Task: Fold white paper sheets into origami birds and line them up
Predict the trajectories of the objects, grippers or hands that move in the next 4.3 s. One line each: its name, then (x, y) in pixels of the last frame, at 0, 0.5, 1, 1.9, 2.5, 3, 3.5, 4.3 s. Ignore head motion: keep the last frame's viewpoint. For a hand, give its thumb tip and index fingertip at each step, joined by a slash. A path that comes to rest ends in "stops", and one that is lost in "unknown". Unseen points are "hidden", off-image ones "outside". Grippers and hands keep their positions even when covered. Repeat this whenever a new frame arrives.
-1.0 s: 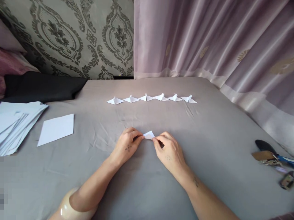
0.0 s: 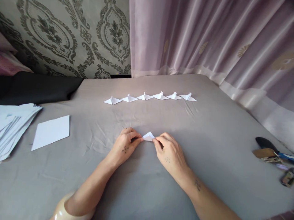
left hand: (142, 138)/(143, 141) (141, 137)/(142, 139) (142, 136)/(141, 138) (143, 135)/(140, 139) (143, 135)/(144, 136) (146, 139)/(153, 138) (143, 134)/(145, 131) (139, 136)/(144, 135)
right hand: (156, 140)/(155, 145) (156, 139)/(155, 144) (156, 139)/(156, 144) (156, 138)/(157, 142) (155, 138)/(157, 141) (162, 136)/(160, 136) (150, 139)/(153, 137) (154, 144)/(152, 136)

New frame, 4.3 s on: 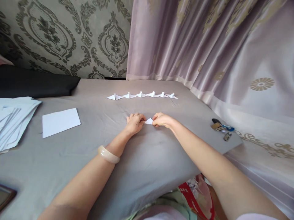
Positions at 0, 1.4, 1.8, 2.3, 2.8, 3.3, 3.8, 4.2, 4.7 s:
left hand: (142, 121)/(146, 121) (147, 120)/(143, 118) (145, 117)/(146, 117) (147, 120)/(147, 117) (146, 120)/(146, 117) (150, 120)/(150, 124) (152, 120)/(155, 124) (152, 122)/(156, 122) (152, 122)/(152, 117)
right hand: (154, 126)/(152, 121) (154, 123)/(150, 118) (156, 123)/(152, 118) (156, 123)/(151, 118) (157, 122)/(151, 119) (154, 128)/(150, 119) (157, 123)/(152, 123) stops

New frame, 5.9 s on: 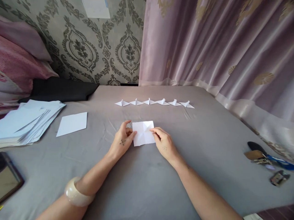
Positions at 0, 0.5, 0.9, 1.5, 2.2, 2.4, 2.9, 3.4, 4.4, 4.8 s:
left hand: (136, 132)/(132, 122) (147, 146)/(147, 139) (145, 140)/(146, 140) (150, 137)/(148, 140) (149, 134)/(146, 137) (149, 134)/(146, 137) (149, 134)/(145, 137) (149, 134)/(145, 137) (146, 135)/(146, 137) (145, 135)/(146, 133)
right hand: (155, 134)/(150, 132) (156, 138)/(149, 136) (153, 142)/(151, 138) (157, 141)/(154, 142) (157, 140)/(156, 143) (157, 139)/(156, 143) (157, 139)/(158, 143) (161, 138)/(161, 139) (152, 146)/(150, 139) (152, 145)/(150, 138)

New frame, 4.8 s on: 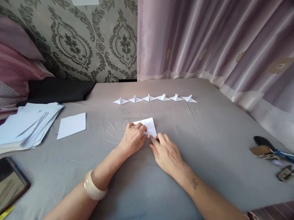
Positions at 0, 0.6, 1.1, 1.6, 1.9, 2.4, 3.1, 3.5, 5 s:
small creased white origami paper: (146, 128) (146, 128) (140, 129) stops
left hand: (145, 134)/(146, 132) (143, 135)/(143, 137) (129, 143)/(135, 140) (130, 143)/(132, 142) (129, 139)/(131, 141) (129, 137)/(129, 140) (128, 137)/(129, 139) (127, 137)/(132, 138) (128, 142)/(140, 136)
right hand: (152, 144)/(150, 137) (154, 140)/(152, 137) (150, 142)/(146, 145) (141, 138)/(139, 140) (139, 136)/(140, 139) (139, 132)/(141, 135) stops

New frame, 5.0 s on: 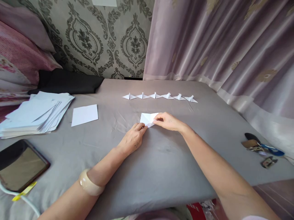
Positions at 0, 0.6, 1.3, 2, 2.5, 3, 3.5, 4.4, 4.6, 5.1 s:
small creased white origami paper: (149, 120) (148, 119) (146, 120) (146, 120) (145, 120) (144, 120) (144, 120) (150, 124) (151, 127) (147, 123)
left hand: (140, 132)/(150, 128) (141, 133)/(150, 128) (141, 134)/(150, 128) (140, 130)/(142, 128) (138, 130)/(142, 129) (129, 125)/(134, 125) (131, 127)/(138, 126) (142, 135)/(151, 128) (140, 133)/(150, 128) (145, 132)/(149, 129)

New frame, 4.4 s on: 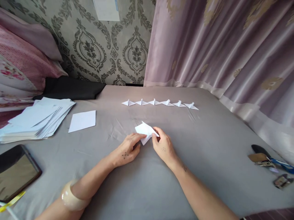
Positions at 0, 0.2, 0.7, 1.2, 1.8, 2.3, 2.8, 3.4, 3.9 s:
left hand: (138, 145)/(147, 137) (136, 142)/(146, 137) (141, 141)/(146, 137) (146, 143)/(147, 144) (148, 138)/(145, 143) stops
right hand: (153, 134)/(152, 128) (155, 133)/(153, 127) (153, 143)/(146, 143) (157, 144)/(152, 144) (155, 141)/(154, 143) (156, 141)/(155, 143) (161, 138)/(157, 139) (160, 144)/(153, 145) (164, 145)/(155, 145)

